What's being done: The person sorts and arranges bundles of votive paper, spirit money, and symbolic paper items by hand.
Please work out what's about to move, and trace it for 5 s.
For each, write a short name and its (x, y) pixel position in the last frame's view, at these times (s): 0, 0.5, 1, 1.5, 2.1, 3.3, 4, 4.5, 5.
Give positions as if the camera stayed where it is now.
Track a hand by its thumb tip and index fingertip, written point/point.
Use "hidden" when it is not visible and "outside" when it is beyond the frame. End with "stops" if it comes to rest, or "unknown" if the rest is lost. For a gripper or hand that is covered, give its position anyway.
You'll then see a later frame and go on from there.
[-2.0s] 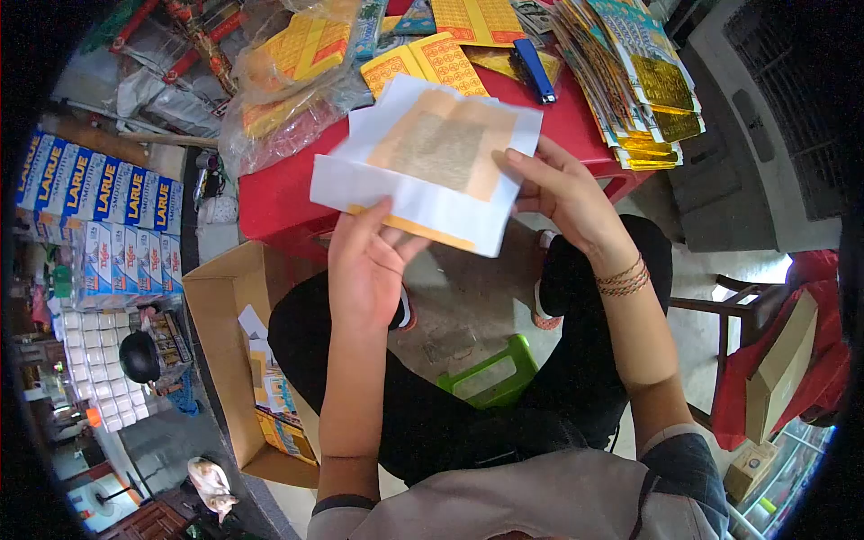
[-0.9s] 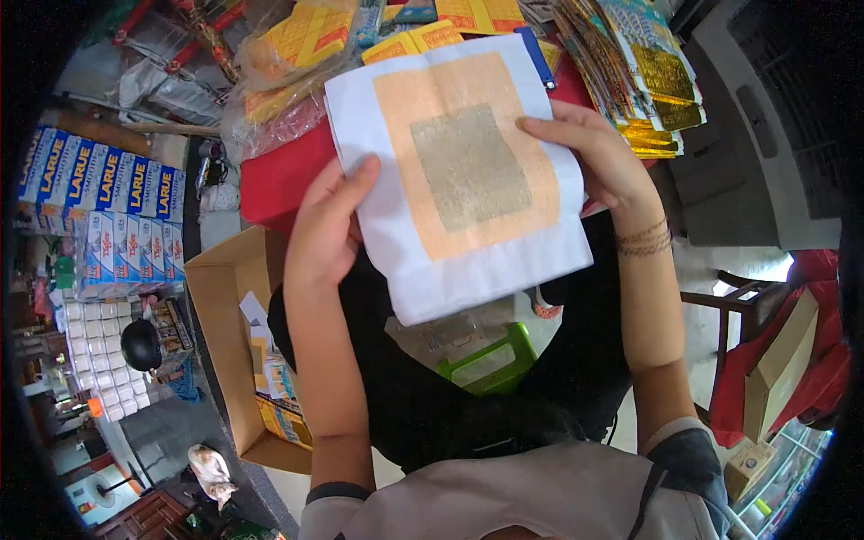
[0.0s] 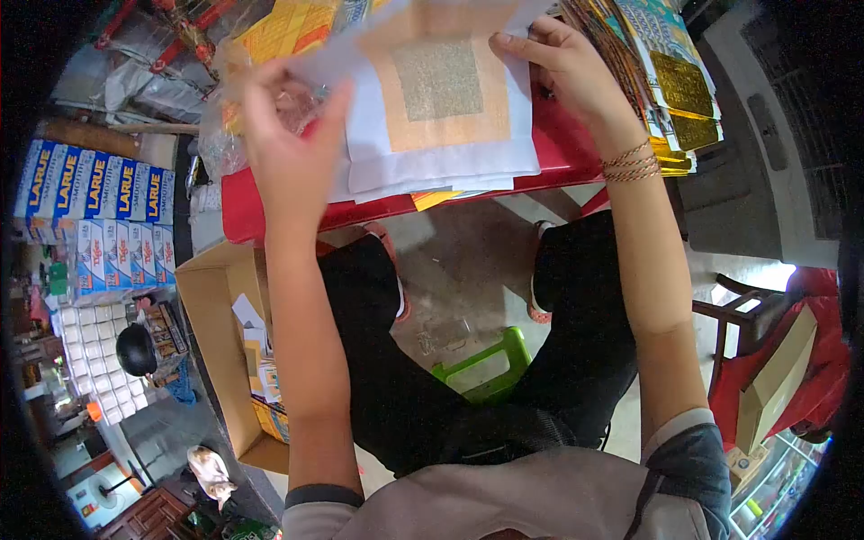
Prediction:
white votive paper with orange and gold square: (440, 84) (478, 119) (456, 97) (442, 98) (446, 104) (435, 93) (438, 97) (440, 104) (440, 117)
left hand: (334, 92)/(298, 64) (511, 274)/(506, 259) (469, 200)/(481, 167) (449, 211)/(458, 173) (364, 214)/(377, 178) (351, 90)/(343, 74) (350, 84)/(339, 64) (337, 92)/(331, 78) (357, 99)/(360, 84)
right hand: (507, 44)/(495, 36) (512, 51)/(501, 48) (508, 66)/(506, 60) (465, 206)/(443, 147) (535, 178)/(511, 134) (492, 42)/(493, 19) (492, 37)/(485, 27) (499, 39)/(489, 26) (506, 59)/(490, 45)

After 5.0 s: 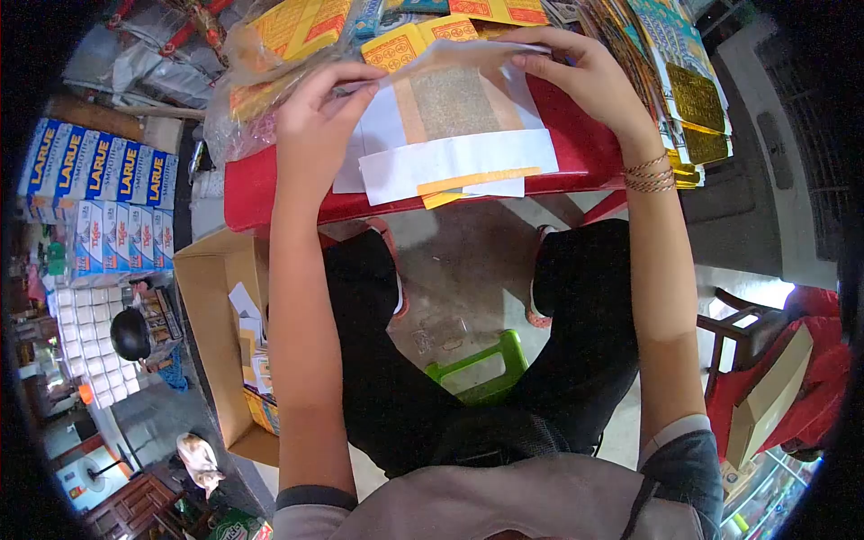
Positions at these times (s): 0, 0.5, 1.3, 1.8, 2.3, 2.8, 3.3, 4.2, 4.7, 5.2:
white votive paper with orange and gold square: (454, 115) (454, 137) (454, 145) (456, 146) (442, 148) (447, 151) (455, 152) (494, 120) (444, 137) (436, 142)
left hand: (370, 91)/(374, 76) (365, 135)/(380, 122) (408, 185)/(403, 138) (407, 173)/(408, 147) (418, 171)/(426, 144) (431, 141)/(427, 108) (399, 159)/(380, 116) (337, 150)/(329, 130) (455, 201)/(452, 171) (458, 210)/(464, 189)
right hand: (524, 61)/(508, 45) (538, 101)/(511, 92) (537, 127)/(510, 120) (504, 136)/(497, 116) (469, 150)/(454, 114) (459, 138)/(448, 101) (521, 130)/(510, 88) (555, 73)/(554, 51) (490, 103)/(501, 62) (481, 99)/(494, 88)

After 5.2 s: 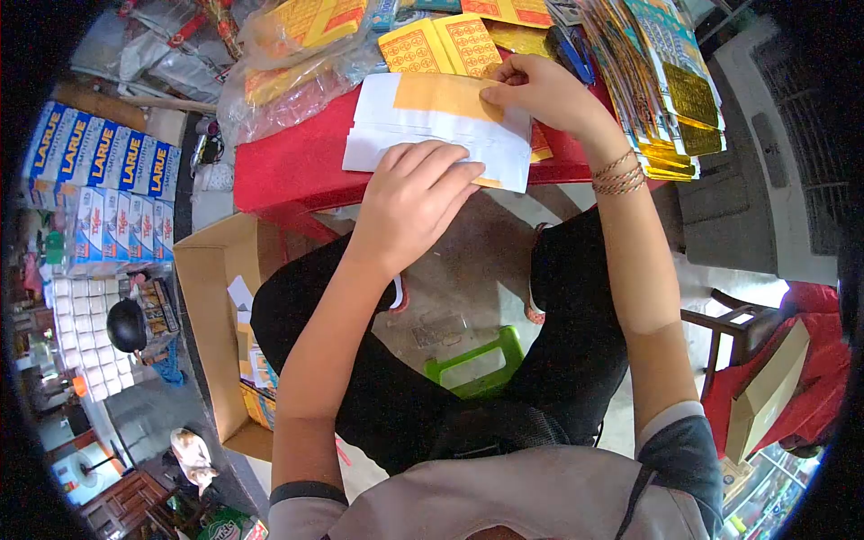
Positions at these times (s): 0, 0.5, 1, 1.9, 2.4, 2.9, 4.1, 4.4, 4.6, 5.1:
white votive paper with orange and gold square: (448, 128) (457, 126) (449, 90) (301, 103) (450, 100) (456, 98) (459, 80) (458, 83) (451, 132) (502, 130)
white votive paper with silver square: (365, 128) (370, 131) (477, 119) (484, 64) (494, 13) (504, 17) (478, 14) hidden hidden hidden
yellow votive sheets with red print: (439, 49) (439, 49) (439, 49) (439, 49) (439, 49) (439, 49) (490, 166) (459, 184) (396, 223) (347, 139)
left hand: (468, 191)/(476, 171) (470, 182)/(478, 166) (434, 149)/(418, 141) (234, 107)/(271, 54) (381, 59)/(373, 62) (389, 58)/(387, 55) (397, 74)/(379, 57) (397, 65)/(384, 36) (420, 58)/(420, 5) (531, 93)/(516, 77)
right hand: (490, 91)/(501, 82) (498, 79)/(493, 67) (504, 65)/(476, 45) (544, 14)/(527, 7) (499, 34)/(480, 35) (483, 56)/(473, 44) (488, 41)/(503, 27) (482, 45)/(502, 12) (468, 65)/outside (502, 84)/(492, 63)

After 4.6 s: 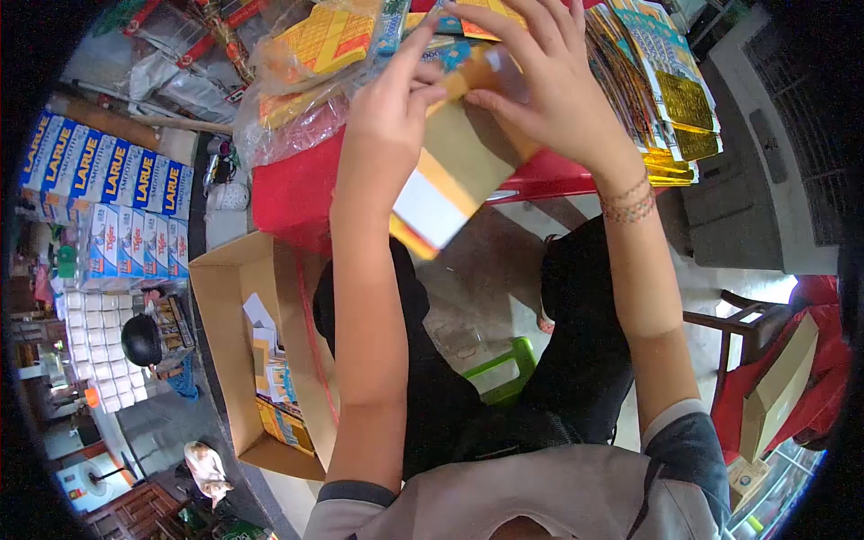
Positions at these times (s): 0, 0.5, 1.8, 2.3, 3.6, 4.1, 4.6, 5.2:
white votive paper with orange and gold square: (459, 155) (505, 150) (427, 74) (431, 68) (397, 69) (520, 213) (467, 136) (450, 116)
yellow votive sheets with red print: (412, 240) (364, 162) outside outside (274, 73) (420, 245) (452, 257) (487, 218)
left hand: (427, 85)/(424, 34) (530, 115)/(515, 101) (396, 49)/(370, 45) (391, 49)/(370, 49) (295, 101)/(329, 57) (444, 136)/(462, 157) (415, 103)/(412, 91) (398, 86)/(400, 88)
right hand: (471, 91)/outside (505, 105)/(494, 85) (469, 66)/(473, 54) (465, 69)/(476, 53) (482, 61)/(477, 50) (522, 137)/(496, 120) (542, 37)/(488, 65) (479, 61)/(475, 68)

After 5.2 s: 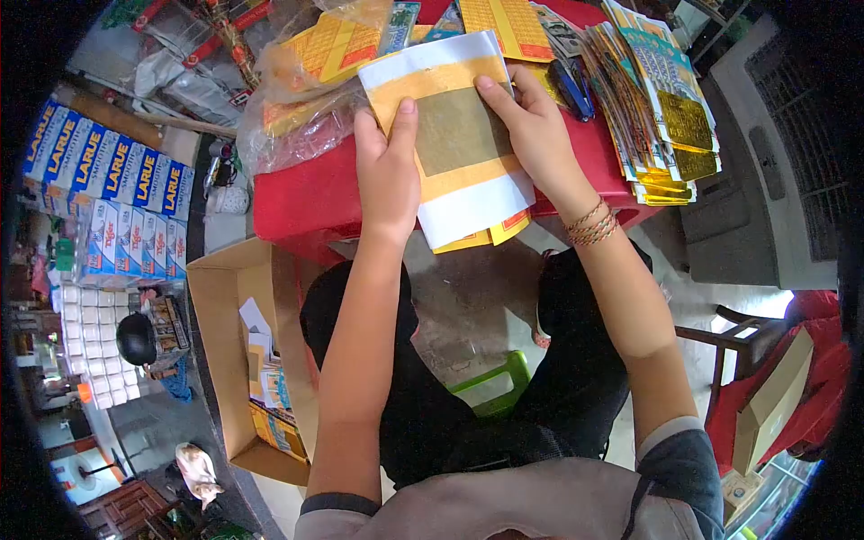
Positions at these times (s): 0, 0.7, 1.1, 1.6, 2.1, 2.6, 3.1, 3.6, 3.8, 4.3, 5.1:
white votive paper with orange and gold square: (454, 135) (466, 117) (450, 115) (445, 117) (445, 174) stops
yellow votive sheets with red print: (486, 235) (494, 214) (477, 201) stops
bunch of imitation dollar bills: hidden hidden hidden hidden (461, 14) (428, 98) (436, 109) (411, 109) (411, 102) (434, 118) (531, 93)
bunch of imitation dollar bills: (559, 32) (559, 32) (558, 35) (558, 10) (497, 6) (489, 100) (507, 101) (513, 97) (508, 97) (501, 100) (522, 37)
left hand: (403, 102)/(405, 103) (418, 109)/(392, 105) (406, 108)/(371, 84) (402, 111)/(366, 73) (401, 56)/(410, 46) (448, 82)/(468, 76) (469, 94)/(469, 80) (463, 100)/(448, 79) (455, 95)/(443, 78) (428, 93)/(423, 82) outside/(500, 13)
right hand: (484, 80)/(480, 85) (500, 78)/(502, 82) (545, 15)/(550, 15) (550, 18)/(568, 14) (483, 4)/outside (498, 91)/(500, 94) (525, 88)/(523, 90) (534, 81)/(528, 85) (524, 81)/(523, 79) (529, 89)/(532, 67) (576, 94)/(556, 73)

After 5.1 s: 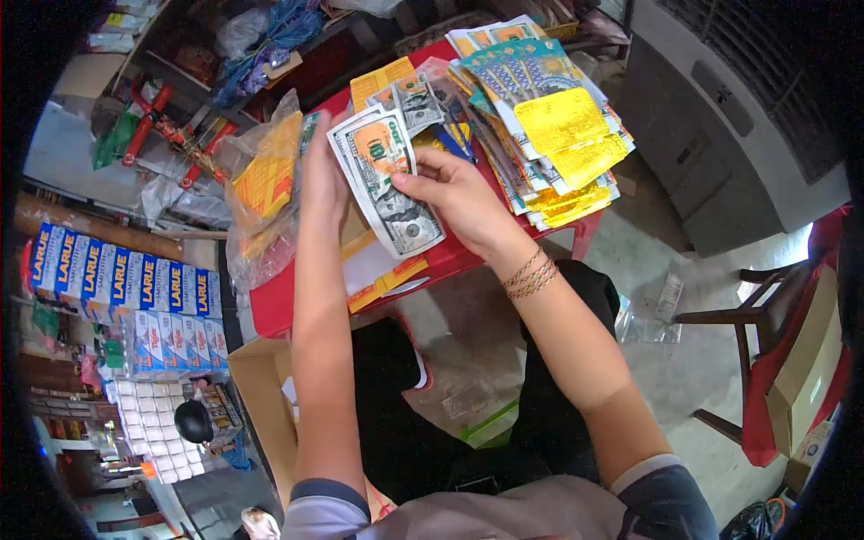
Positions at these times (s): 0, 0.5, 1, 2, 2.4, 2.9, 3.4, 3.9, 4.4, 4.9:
white votive paper with orange and gold square: (365, 256) (365, 256) (365, 256) (365, 256) (361, 268) (363, 274) (353, 279) (369, 291) (369, 307) (366, 306)
yellow votive sheets with red print: (385, 283) (385, 283) (385, 283) (385, 283) (381, 284) (378, 291) (372, 297) (341, 344) (336, 353) (332, 352)
bunch of imitation dollar bills: (386, 182) (366, 235) (358, 206) (350, 210) (348, 213) (351, 216) (345, 220) (349, 265) (345, 283) (344, 287)
blue stapler: (452, 140) (452, 140) (452, 140) (452, 140) (452, 140) (452, 140) (452, 140) (443, 140) (402, 186) (376, 214)
left hand: (330, 114)/(354, 112) (330, 217)/(332, 214) (319, 205)/(306, 203) (305, 222)/(289, 231) (325, 219)/(301, 220) (333, 215)/(304, 214) (334, 224)/(329, 210) (333, 264)/(331, 244) (332, 279)/(333, 262) (336, 280)/(337, 258)
right hand: (397, 178)/(385, 163) (361, 207)/(371, 199) (368, 178)/(379, 174) (376, 172)/(391, 156) (374, 195)/(389, 180) (374, 202)/(383, 183) (369, 203)/(376, 176) (445, 158)/(451, 136) (397, 198)/(404, 156) (374, 230)/(372, 180)

